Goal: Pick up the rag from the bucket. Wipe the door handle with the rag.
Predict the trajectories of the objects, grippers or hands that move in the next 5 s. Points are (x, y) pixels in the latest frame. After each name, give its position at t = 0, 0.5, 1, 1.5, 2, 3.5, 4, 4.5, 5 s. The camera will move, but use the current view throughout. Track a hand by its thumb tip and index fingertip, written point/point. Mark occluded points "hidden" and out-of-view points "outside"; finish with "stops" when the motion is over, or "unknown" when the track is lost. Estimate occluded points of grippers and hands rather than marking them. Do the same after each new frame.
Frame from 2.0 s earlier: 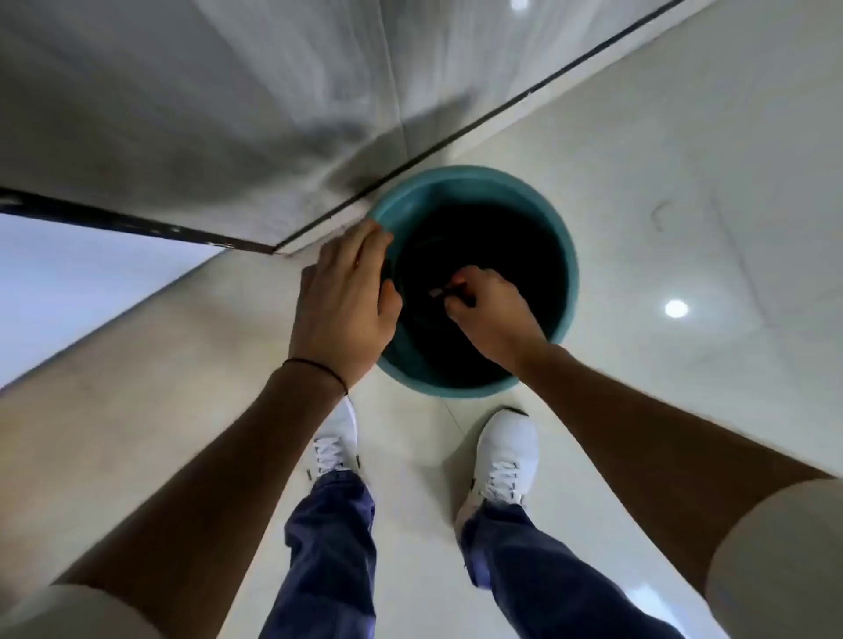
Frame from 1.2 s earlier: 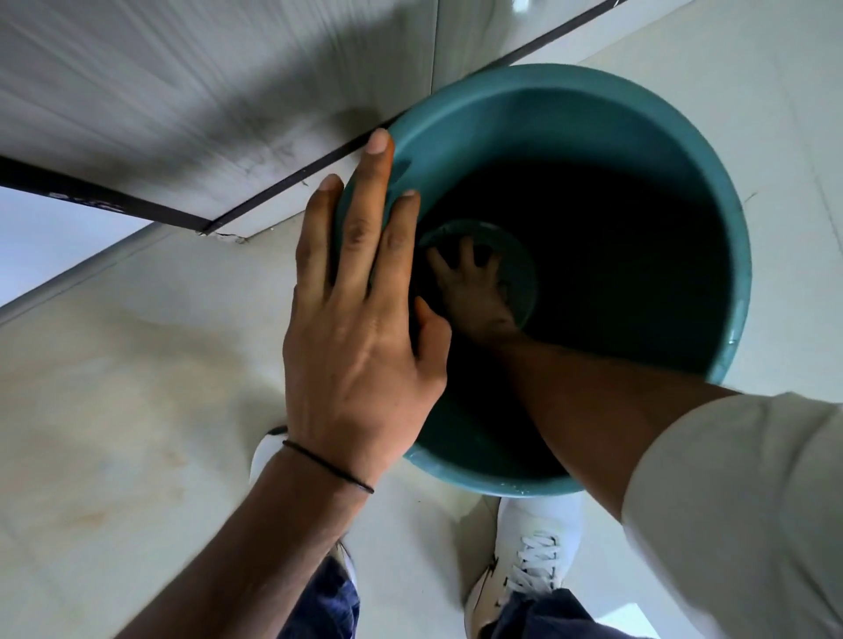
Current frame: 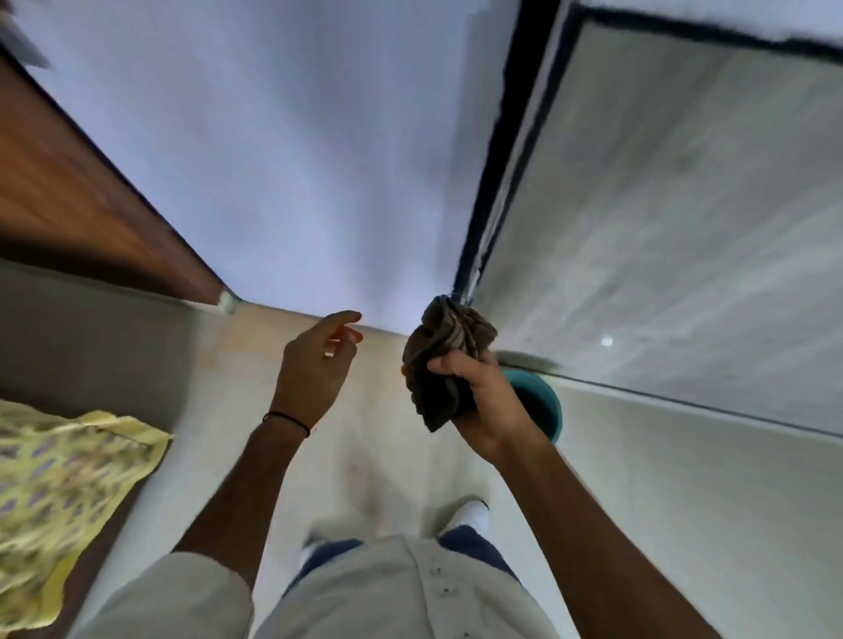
dark yellow plaid rag: (445, 356) (64, 331) outside outside outside outside outside outside outside
left hand: (349, 337)/(361, 319) (66, 315)/(86, 297) outside outside outside outside outside outside outside
right hand: (428, 371)/(420, 343) (105, 270)/(130, 260) outside outside/(13, 86) (29, 63)/(27, 71) outside outside outside outside

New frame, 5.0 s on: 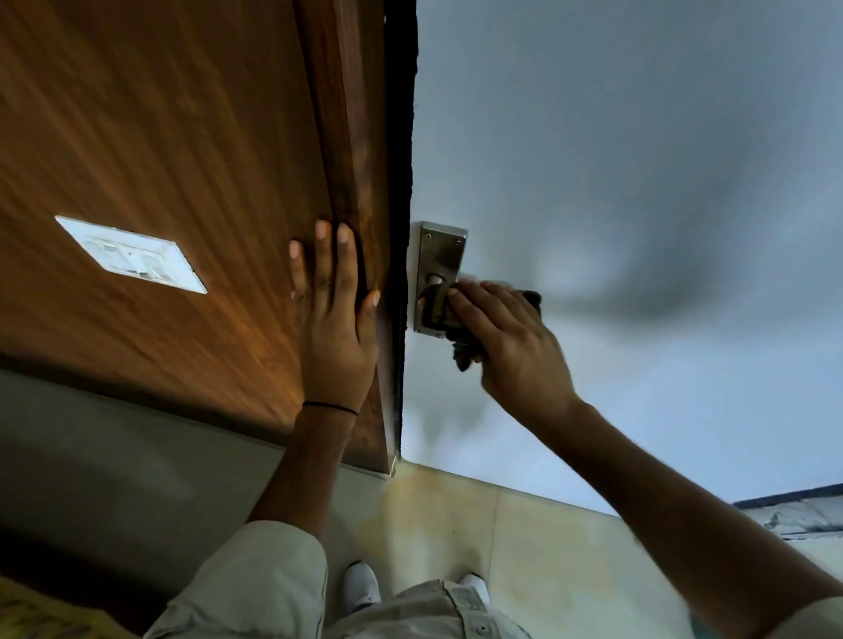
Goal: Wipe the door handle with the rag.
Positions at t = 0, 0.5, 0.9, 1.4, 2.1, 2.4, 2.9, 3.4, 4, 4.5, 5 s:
dark yellow plaid rag: (472, 318) (491, 323) (456, 313) (448, 310) (467, 325) (457, 316) (456, 315) (454, 316) (468, 325) (482, 329) (518, 352)
right hand: (488, 347)/(463, 294) (503, 349)/(477, 301) (467, 332)/(431, 289) (445, 327)/(418, 287) (478, 354)/(453, 297) (461, 333)/(434, 289) (463, 345)/(435, 292) (459, 346)/(432, 290) (474, 350)/(450, 300) (480, 356)/(462, 304) (517, 364)/(510, 330)

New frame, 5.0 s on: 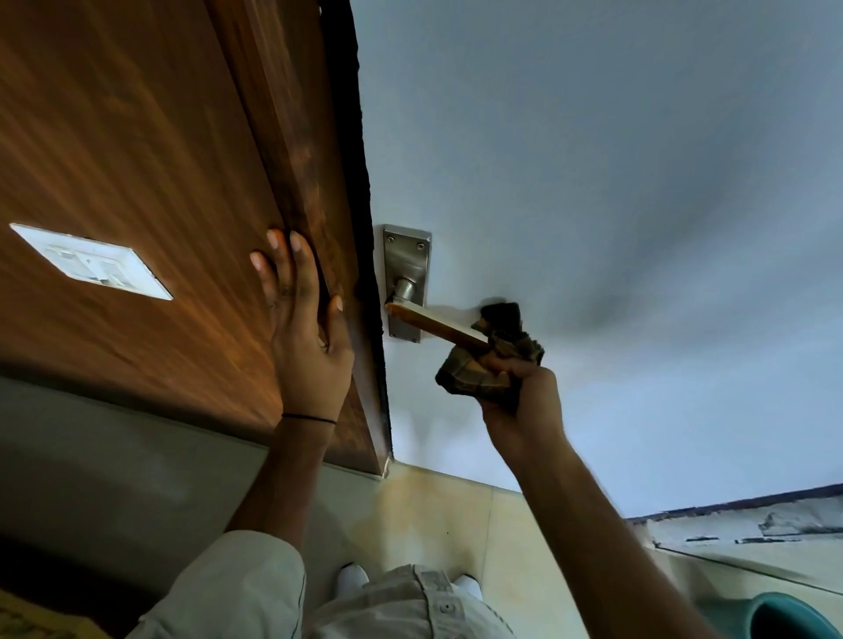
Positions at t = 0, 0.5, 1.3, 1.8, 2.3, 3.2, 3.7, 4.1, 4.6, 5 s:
dark yellow plaid rag: (490, 356) (453, 352) (399, 335) (402, 338) (454, 348) (496, 334) (476, 269) (467, 297) (458, 345) (407, 406)
left hand: (336, 293)/(288, 242) (338, 295)/(289, 242) (336, 295)/(288, 243) (337, 296)/(291, 244) (335, 295)/(288, 244) (336, 294)/(287, 238) (336, 296)/(291, 244) (351, 313)/(306, 266) (493, 374)/(430, 331) (411, 424)/(396, 402)
right hand: (488, 368)/(482, 333) (448, 359)/(455, 322) (396, 346)/(393, 310) (399, 346)/(395, 311) (450, 364)/(455, 330) (520, 364)/(481, 311) (488, 281)/(476, 238) (472, 296)/(467, 268) (460, 326)/(452, 294) (550, 286)/(529, 272)

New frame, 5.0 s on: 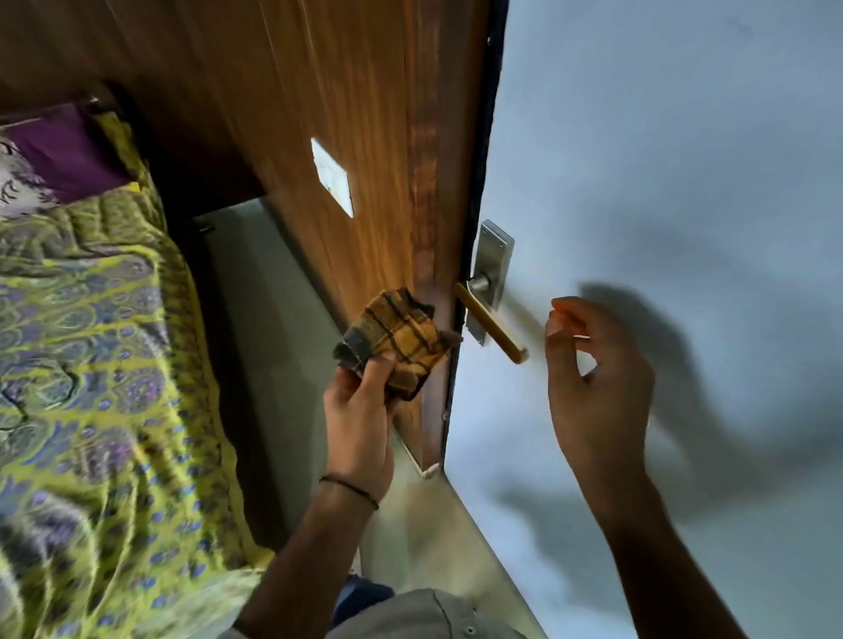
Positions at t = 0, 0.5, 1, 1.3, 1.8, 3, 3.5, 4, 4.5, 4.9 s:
dark yellow plaid rag: (395, 343) (461, 316) (460, 304) (496, 350) (476, 318) (460, 310) (499, 343) (463, 309) (505, 328) (471, 310)
left hand: (387, 355)/(391, 334) (466, 318)/(482, 322) (460, 307)/(461, 317) (490, 360)/(493, 347) (476, 334)/(472, 322) (450, 287)/(466, 290) (477, 321)/(501, 321) (456, 264)/(455, 277) (502, 322)/(501, 347) (447, 267)/(448, 284)
right hand: (557, 321)/(555, 305) (531, 311)/(499, 328) (533, 313)/(499, 320) (533, 317)/(503, 316) (535, 321)/(505, 320) (538, 329)/(508, 320) (542, 334)/(512, 321) (545, 336)/(523, 328) (555, 334)/(524, 326) (550, 335)/(518, 340)

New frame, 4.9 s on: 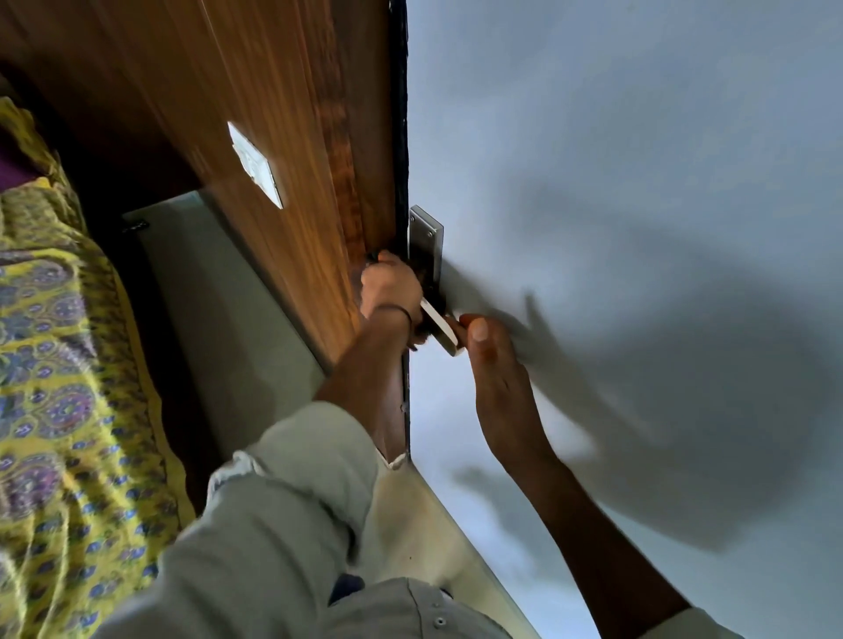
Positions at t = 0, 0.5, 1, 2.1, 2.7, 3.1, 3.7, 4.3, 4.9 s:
dark yellow plaid rag: (411, 302) (433, 321) (459, 332) (444, 311) (465, 347) (433, 309) (421, 294) (411, 295) (425, 312)
left hand: (381, 258)/(386, 276) (378, 284)/(429, 282) (431, 296)/(420, 312) (415, 261)/(427, 283) (441, 305)/(428, 320) (385, 245)/(415, 275) (386, 260)/(388, 264) (389, 233)/(383, 261) (393, 242)/(398, 272)
right hand: (479, 327)/(451, 333) (491, 329)/(457, 337) (515, 351)/(507, 330) (444, 208)/(434, 206) (437, 207)/(425, 220) (426, 213)/(414, 217) (444, 263)/(429, 209) (487, 307)/(468, 247) (490, 305)/(482, 288)

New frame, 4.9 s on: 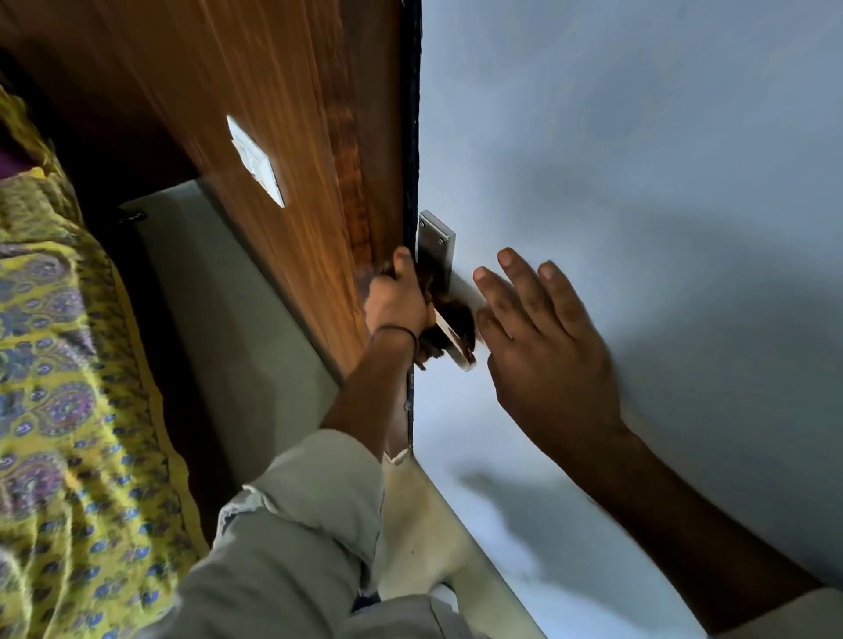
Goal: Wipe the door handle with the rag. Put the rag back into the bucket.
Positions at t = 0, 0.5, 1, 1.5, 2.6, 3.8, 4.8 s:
dark yellow plaid rag: (433, 319) (433, 323) (437, 364) (383, 440) outside hidden outside
left hand: (401, 247)/(405, 277) (393, 284)/(434, 284) (396, 302)/(424, 322) (403, 383)/(417, 424) outside unknown
right hand: (505, 322)/(495, 300) (506, 333)/(494, 318) (520, 367)/(506, 339) (417, 441)/(415, 447) outside unknown

